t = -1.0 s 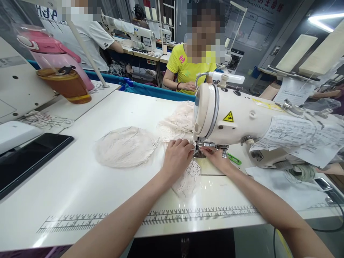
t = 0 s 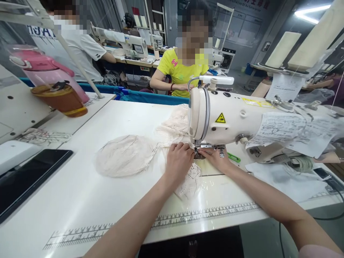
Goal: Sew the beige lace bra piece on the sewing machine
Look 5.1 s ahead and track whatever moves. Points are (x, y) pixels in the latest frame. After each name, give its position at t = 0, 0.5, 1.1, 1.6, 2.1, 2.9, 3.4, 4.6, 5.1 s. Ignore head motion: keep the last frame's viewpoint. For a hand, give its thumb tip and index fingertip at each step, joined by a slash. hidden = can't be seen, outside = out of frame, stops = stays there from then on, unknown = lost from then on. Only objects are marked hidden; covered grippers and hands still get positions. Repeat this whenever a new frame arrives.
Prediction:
beige lace bra piece: (158, 148) (163, 149) (166, 151) (164, 150) (161, 149) (163, 149) (168, 149) (164, 147) (162, 147)
left hand: (193, 151)/(193, 154) (195, 151)/(194, 155) (193, 153)/(193, 155) (196, 153)/(194, 153) (193, 152)/(193, 154) (191, 154)/(192, 155) (199, 163)/(203, 164) (195, 159)/(198, 157) (194, 158)/(197, 156)
right hand: (200, 151)/(199, 151) (200, 150)/(198, 150) (200, 151)/(201, 151) (202, 150)/(203, 151) (201, 150)/(203, 151) (203, 151)/(205, 153) (201, 158)/(199, 160) (210, 149)/(210, 155) (210, 150)/(208, 154)

